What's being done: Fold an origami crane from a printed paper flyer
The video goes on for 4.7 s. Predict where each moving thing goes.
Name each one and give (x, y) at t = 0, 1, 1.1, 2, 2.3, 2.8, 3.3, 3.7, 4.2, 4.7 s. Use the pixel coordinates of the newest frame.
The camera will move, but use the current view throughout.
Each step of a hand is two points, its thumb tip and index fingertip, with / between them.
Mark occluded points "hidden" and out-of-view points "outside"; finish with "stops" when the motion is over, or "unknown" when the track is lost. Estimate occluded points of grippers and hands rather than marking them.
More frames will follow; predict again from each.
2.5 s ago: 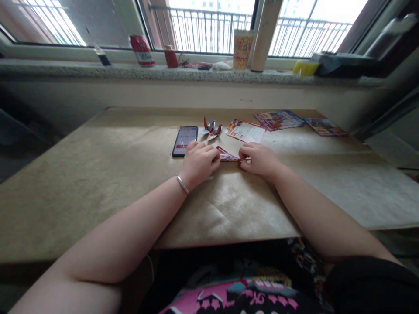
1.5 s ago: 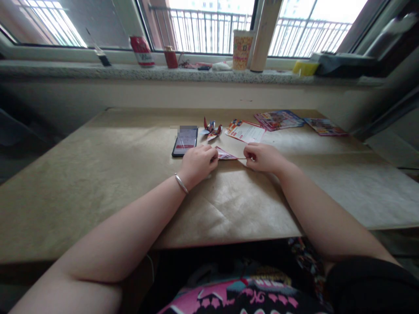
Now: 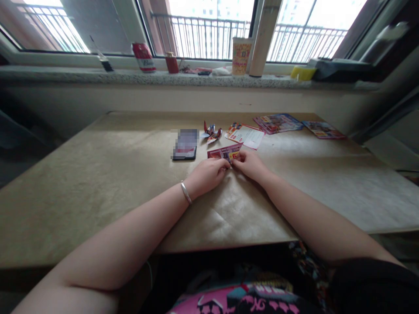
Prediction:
colorful printed paper square: (226, 154) (226, 163) (226, 163) (224, 170) (224, 171) (228, 176) (226, 177) (224, 174) (222, 173) (220, 171)
left hand: (223, 170)/(230, 169) (220, 158)/(220, 155) (217, 157)/(216, 149) (220, 157)/(219, 159) (220, 158)/(222, 158) (226, 161)/(223, 164) (222, 161)/(221, 165) (219, 158)/(218, 162) (215, 158)/(216, 161) (213, 156)/(214, 160)
right hand: (232, 161)/(233, 163) (229, 158)/(233, 161) (231, 158)/(234, 160) (233, 162)/(232, 161) (230, 163)/(231, 164) (228, 166)/(230, 166) (230, 169)/(233, 168) (235, 169)/(237, 169) (239, 170)/(240, 169) (242, 169)/(244, 168)

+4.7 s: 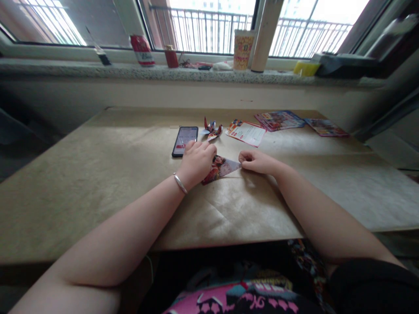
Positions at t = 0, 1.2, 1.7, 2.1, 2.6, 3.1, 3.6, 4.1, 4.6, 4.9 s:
colorful printed paper square: (221, 168) (222, 170) (232, 162) (229, 162) (229, 162) (229, 161) (230, 154) (231, 151) (229, 153) (228, 158)
left hand: (214, 153)/(214, 157) (218, 156)/(219, 154) (226, 167)/(228, 162) (225, 175)/(228, 163) (227, 169)/(228, 161) (222, 160)/(220, 162) (223, 171)/(227, 167) (223, 171)/(227, 168) (224, 171)/(230, 159) (226, 169)/(229, 159)
right hand: (243, 166)/(245, 165) (233, 162)/(231, 161) (244, 159)/(242, 157) (238, 165)/(236, 162) (232, 174)/(231, 164) (238, 161)/(237, 160) (241, 156)/(236, 156) (243, 153)/(235, 151) (238, 160)/(232, 159) (237, 162)/(230, 161)

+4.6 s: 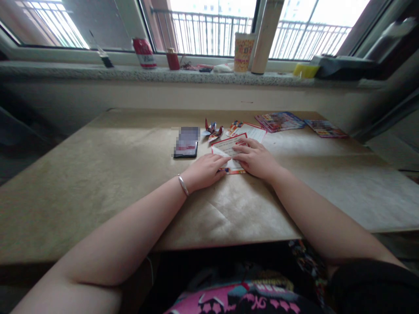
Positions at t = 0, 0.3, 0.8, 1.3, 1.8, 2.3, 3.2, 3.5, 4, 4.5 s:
colorful printed paper square: (229, 154) (229, 159) (227, 164) (227, 162) (228, 159) (230, 163) (229, 159) stops
right hand: (239, 161)/(233, 160) (237, 162)/(230, 161) (235, 173)/(228, 165) (238, 171)/(230, 167) (242, 170)/(230, 167) (240, 169)/(238, 171) (235, 160)/(234, 156) (235, 157)/(234, 156) (233, 161)/(231, 154) (231, 159)/(232, 152)

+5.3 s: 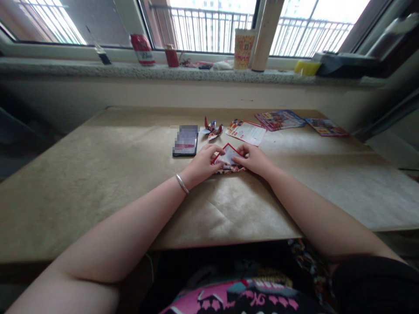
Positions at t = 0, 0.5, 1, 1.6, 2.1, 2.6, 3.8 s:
colorful printed paper square: (228, 160) (226, 163) (226, 164) (224, 166) (223, 167) (223, 167) (226, 164)
left hand: (222, 163)/(224, 155) (225, 161)/(223, 150) (223, 158)/(222, 157) (224, 155)/(222, 155) (223, 152)/(220, 155) (221, 152)/(220, 156) (221, 157)/(219, 159)
right hand: (232, 160)/(236, 156) (226, 161)/(231, 160) (228, 157)/(231, 161) (226, 159)/(228, 162) (226, 159)/(229, 164) (226, 159)/(228, 162) (230, 156)/(232, 158)

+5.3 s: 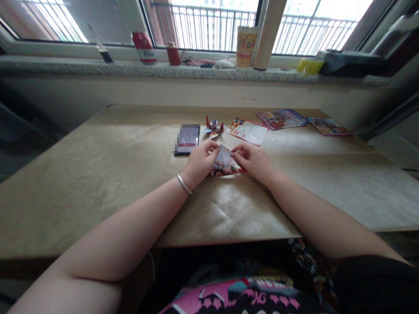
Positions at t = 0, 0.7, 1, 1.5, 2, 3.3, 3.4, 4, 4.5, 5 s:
colorful printed paper square: (225, 162) (227, 168) (226, 170) (232, 167) (232, 160) stops
left hand: (219, 150)/(220, 150) (224, 155)/(224, 156) (222, 156)/(221, 157) (224, 163)/(224, 165) (226, 166)/(228, 165) (217, 170)/(227, 171) (217, 170)/(227, 171) (216, 170)/(228, 170) (219, 169)/(228, 170) (221, 170)/(228, 170)
right hand: (232, 156)/(233, 155) (227, 154)/(227, 154) (224, 153)/(225, 155) (226, 154)/(227, 155) (227, 148)/(227, 149) (228, 160)/(231, 158) (228, 163)/(233, 159) (227, 166)/(232, 159) (227, 165)/(233, 159) (230, 167)/(240, 161)

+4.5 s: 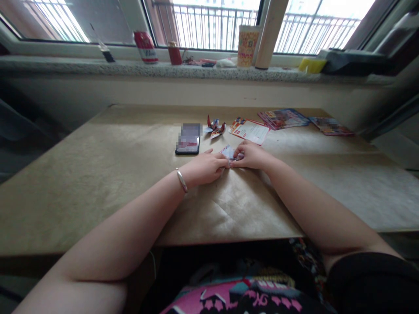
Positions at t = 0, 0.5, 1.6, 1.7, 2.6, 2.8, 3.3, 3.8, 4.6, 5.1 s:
colorful printed paper square: (230, 156) (231, 157) (234, 159) (234, 159) (232, 149) (233, 150) (230, 147) (230, 150) stops
left hand: (221, 169)/(229, 170) (223, 169)/(229, 170) (221, 169)/(229, 170) (221, 170)/(229, 170) (232, 172)/(236, 162) (233, 171)/(237, 163) (229, 170)/(234, 158) (231, 165)/(232, 160) (227, 167)/(226, 156) (225, 164)/(225, 156)
right hand: (229, 165)/(234, 158) (232, 166)/(241, 160) (254, 169)/(260, 165) (256, 169)/(262, 166) (237, 157)/(239, 156) (236, 158)/(238, 156) (238, 160)/(233, 162) stops

